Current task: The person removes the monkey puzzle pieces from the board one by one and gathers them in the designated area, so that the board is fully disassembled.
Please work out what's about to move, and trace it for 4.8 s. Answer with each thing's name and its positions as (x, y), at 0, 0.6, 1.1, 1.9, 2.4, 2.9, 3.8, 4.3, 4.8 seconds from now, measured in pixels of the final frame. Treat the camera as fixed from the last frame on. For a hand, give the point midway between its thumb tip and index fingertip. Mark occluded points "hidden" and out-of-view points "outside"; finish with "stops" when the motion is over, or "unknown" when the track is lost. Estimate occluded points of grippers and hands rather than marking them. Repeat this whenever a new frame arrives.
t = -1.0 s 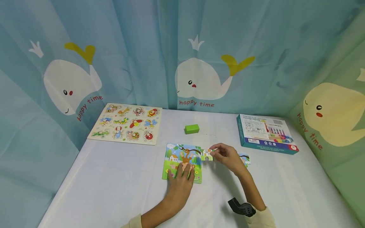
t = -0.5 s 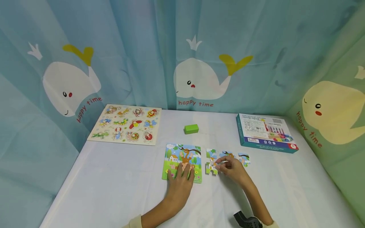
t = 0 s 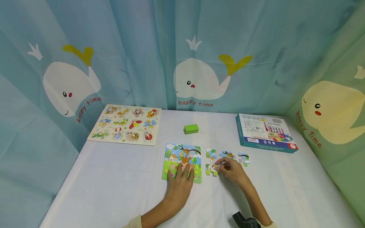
right hand: (222, 167) (223, 167) (223, 167) (224, 164) (201, 152) (188, 153) stops

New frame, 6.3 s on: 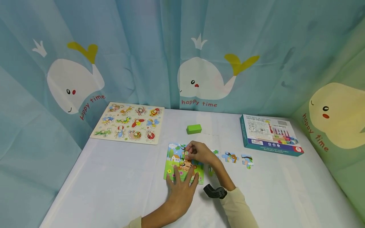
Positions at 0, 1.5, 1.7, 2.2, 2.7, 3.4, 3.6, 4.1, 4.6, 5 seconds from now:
puzzle piece with monkey body: (186, 158) (226, 154) (235, 163) (233, 176) (233, 175) stops
right hand: (193, 154) (235, 149) (244, 158) (243, 171) (243, 171) (243, 171) (243, 170) (244, 171) (240, 165) (211, 158)

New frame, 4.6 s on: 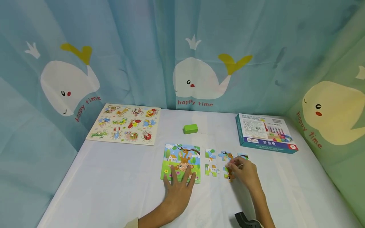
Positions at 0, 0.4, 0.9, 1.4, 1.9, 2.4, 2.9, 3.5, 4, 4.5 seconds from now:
right hand: (236, 164) (207, 157) (194, 158) (195, 157) (196, 158) (196, 158) (197, 159) (200, 159) (196, 153) (201, 152)

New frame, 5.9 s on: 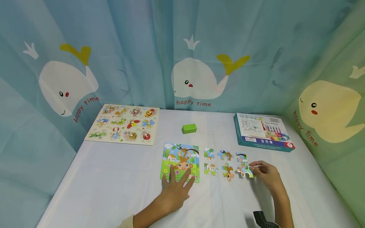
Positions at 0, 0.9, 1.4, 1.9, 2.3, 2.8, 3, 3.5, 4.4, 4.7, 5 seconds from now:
right hand: (258, 167) (258, 169) (257, 169) (257, 170) (257, 170) (250, 159) (232, 152) (185, 156) (178, 160) stops

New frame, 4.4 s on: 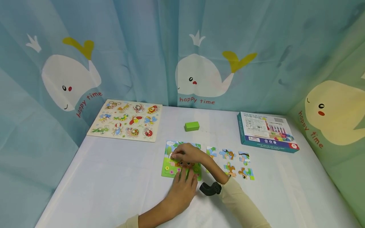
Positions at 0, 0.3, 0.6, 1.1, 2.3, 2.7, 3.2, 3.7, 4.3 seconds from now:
green corner puzzle piece with flowers: (169, 168) (170, 168) (170, 167) (170, 168) (172, 166) (173, 159) (195, 154) (212, 183) (213, 187)
right hand: (180, 158) (179, 158) (179, 159) (179, 160) (180, 160) (182, 151) (204, 149) (221, 175) (223, 182)

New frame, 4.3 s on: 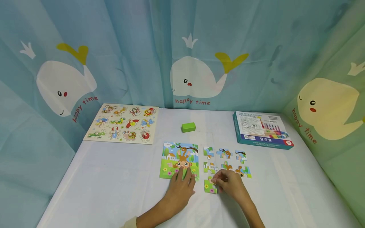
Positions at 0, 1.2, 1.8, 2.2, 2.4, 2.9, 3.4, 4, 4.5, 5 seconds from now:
left hand: (202, 184) (202, 183) (201, 181) (187, 162) (178, 158) (173, 162) stops
right hand: (220, 181) (221, 181) (214, 170) (197, 162) (191, 164) (189, 170) stops

